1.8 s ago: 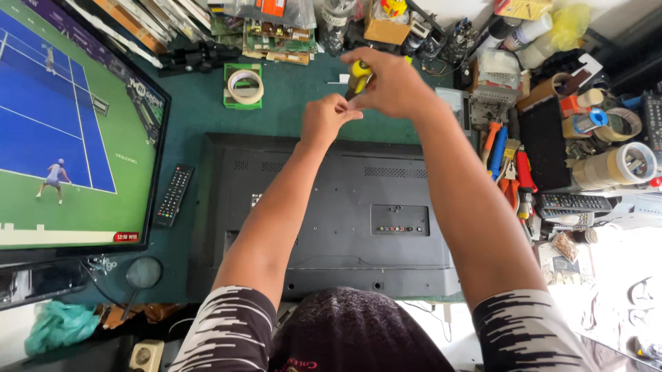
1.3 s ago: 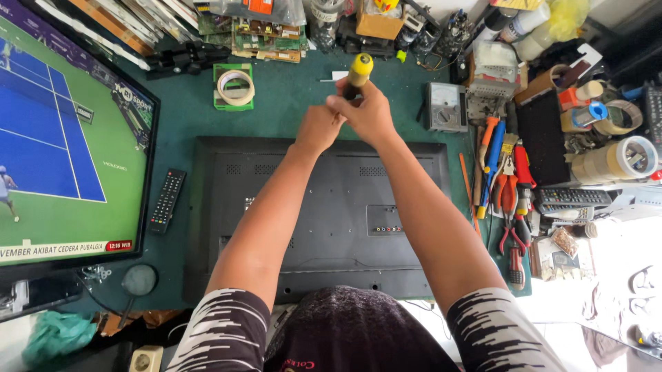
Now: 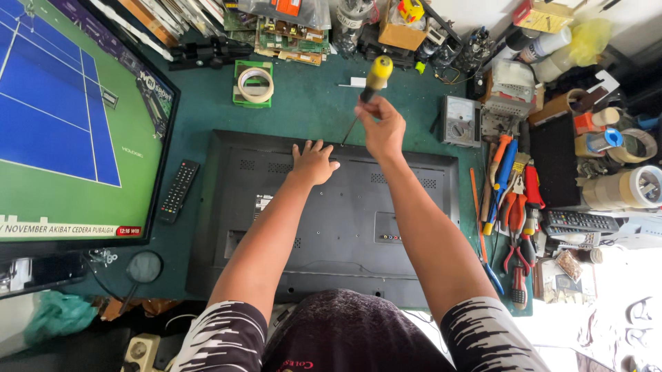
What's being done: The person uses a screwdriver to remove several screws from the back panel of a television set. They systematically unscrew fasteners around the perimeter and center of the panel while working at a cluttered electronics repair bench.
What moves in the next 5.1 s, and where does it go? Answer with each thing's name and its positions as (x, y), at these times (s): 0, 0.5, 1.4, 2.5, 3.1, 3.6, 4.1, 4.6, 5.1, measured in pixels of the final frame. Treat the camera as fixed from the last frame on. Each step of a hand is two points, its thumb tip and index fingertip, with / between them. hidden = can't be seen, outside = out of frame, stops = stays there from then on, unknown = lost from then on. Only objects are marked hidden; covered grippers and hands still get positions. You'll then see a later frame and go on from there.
yellow and black screwdriver: (367, 94) (395, 95) (302, 100) (296, 98) (291, 86) (286, 74) (290, 66) (289, 74) (284, 78)
left hand: (338, 161)/(330, 147) (335, 154)/(328, 139) (282, 136)/(285, 121) (290, 128)/(291, 125) (291, 113)/(288, 112) (289, 109)/(292, 107) (301, 96)/(294, 101) (294, 99)/(292, 106) (286, 105)/(284, 114)
right hand: (355, 111)/(361, 100) (375, 107)/(380, 97) (292, 109)/(294, 103) (283, 105)/(286, 102) (280, 102)/(284, 97) (265, 46)/(303, 53) (256, 68)/(267, 25) (274, 79)/(280, 55) (277, 96)/(283, 90)

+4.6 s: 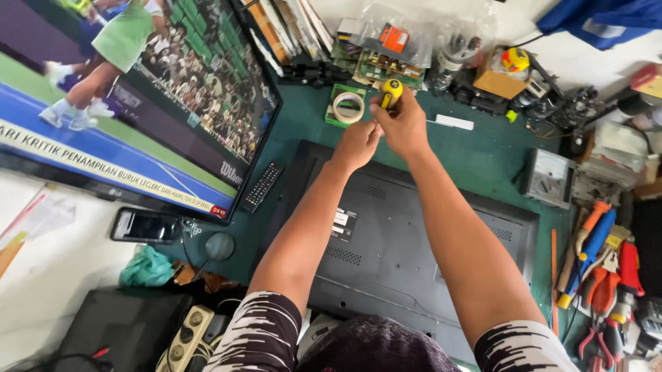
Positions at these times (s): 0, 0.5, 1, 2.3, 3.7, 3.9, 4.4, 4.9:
yellow and black screwdriver: (386, 105) (378, 108) (375, 110) (428, 121) (487, 167) (430, 143) (322, 107) (312, 104)
left hand: (383, 127)/(378, 133) (374, 131)/(369, 139) (369, 126)/(362, 135) (350, 160)/(354, 160) (454, 269)/(469, 263) (393, 220)/(397, 217) (305, 156)/(308, 135) (304, 157)/(310, 140)
right hand: (374, 108)/(385, 88) (368, 123)/(375, 118) (362, 125)/(375, 122) (403, 132)/(408, 123) (456, 176)/(463, 168) (403, 152)/(407, 146) (309, 116)/(312, 113) (302, 115)/(304, 113)

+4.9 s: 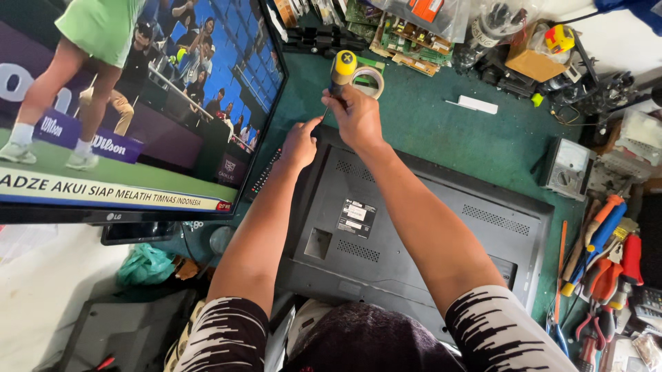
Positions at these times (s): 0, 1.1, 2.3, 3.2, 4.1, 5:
yellow and black screwdriver: (337, 86) (330, 77) (323, 76) (324, 83) (357, 80) (317, 130)
left hand: (314, 138)/(321, 119) (326, 119)/(323, 104) (319, 92)/(314, 94) (328, 103)/(317, 107) (300, 119)/(303, 108) (284, 192)/(287, 180)
right hand: (325, 99)/(328, 96) (320, 92)/(326, 93) (322, 99)/(329, 98) (317, 97)/(325, 93) (347, 91)/(351, 97) (305, 146)/(305, 142)

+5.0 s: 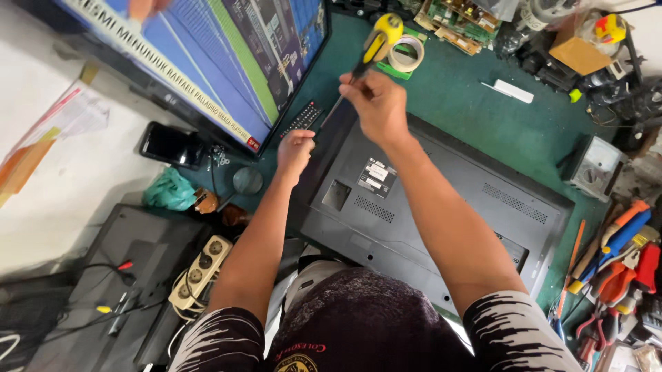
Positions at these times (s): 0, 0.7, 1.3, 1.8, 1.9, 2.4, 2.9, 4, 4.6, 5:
yellow and black screwdriver: (358, 71) (340, 101) (319, 100) (315, 109) (316, 110) (319, 104) (323, 107) (322, 108) (326, 99) (329, 89)
left hand: (310, 145)/(314, 135) (319, 155)/(320, 136) (318, 123)/(318, 117) (324, 123)/(321, 116) (323, 120)/(317, 111) (311, 105)/(307, 120) (325, 116)/(314, 124) (324, 116)/(318, 130) (327, 125)/(320, 120) (310, 133)/(311, 129)
right hand: (344, 86)/(344, 82) (328, 113)/(333, 112) (317, 119)/(323, 117) (299, 82)/(326, 71) (316, 82)/(318, 73) (304, 127)/(317, 102) (314, 116)/(325, 118) (312, 118)/(323, 117) (315, 113)/(325, 111) (318, 109)/(321, 103)

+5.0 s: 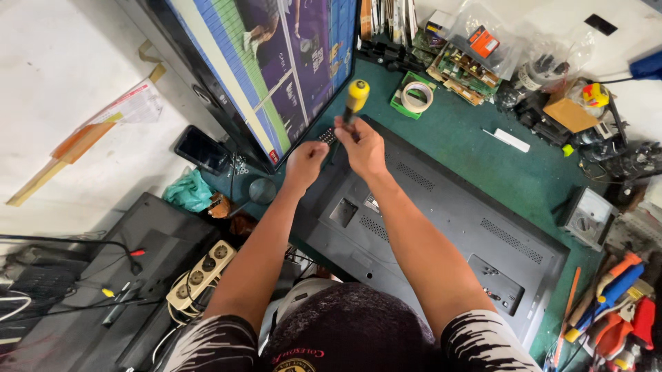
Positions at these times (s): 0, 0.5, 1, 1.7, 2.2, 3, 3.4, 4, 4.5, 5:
yellow and black screwdriver: (348, 115) (386, 122) (415, 154) (386, 170) (376, 175) (374, 181) (373, 183) (368, 178) (364, 189) (367, 185)
left hand: (325, 153)/(326, 150) (322, 170)/(326, 170) (336, 180)/(343, 184) (338, 215)/(347, 200) (339, 216)/(346, 204) (341, 216)/(346, 205) (340, 214)/(346, 205) (358, 193)/(352, 198) (365, 199)/(363, 193) (362, 193)/(349, 196)
right hand: (336, 130)/(339, 126) (363, 136)/(366, 126) (388, 165)/(392, 155) (368, 181)/(373, 175) (362, 186)/(365, 180) (363, 189)/(366, 186) (363, 191)/(365, 187) (360, 188)/(372, 194) (365, 169)/(381, 161) (351, 201)/(362, 187)

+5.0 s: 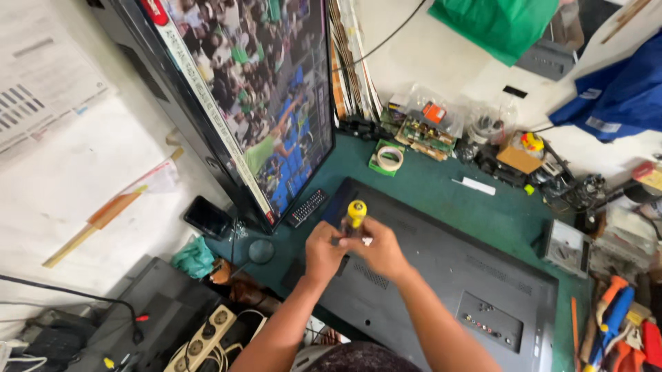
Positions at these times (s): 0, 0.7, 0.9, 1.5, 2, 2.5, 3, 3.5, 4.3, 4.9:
yellow and black screwdriver: (352, 227) (347, 227) (348, 231) (354, 225) (355, 219) (354, 225) (388, 219) (435, 244) (300, 244) (296, 243)
left hand: (348, 235)/(338, 241) (349, 240)/(343, 245) (346, 241)/(337, 248) (348, 241)/(341, 247) (346, 250)/(339, 232) (324, 263)/(328, 249) (318, 256)/(323, 253) (344, 281)/(348, 277) (292, 282)/(292, 263) (295, 283)/(293, 264)
right hand: (339, 242)/(347, 229) (346, 237)/(347, 238) (340, 238)/(346, 238) (340, 237)/(343, 229) (345, 228)/(345, 223) (342, 234)/(346, 226) (369, 232)/(370, 221) (409, 257)/(412, 244) (291, 252)/(292, 248) (286, 251)/(289, 248)

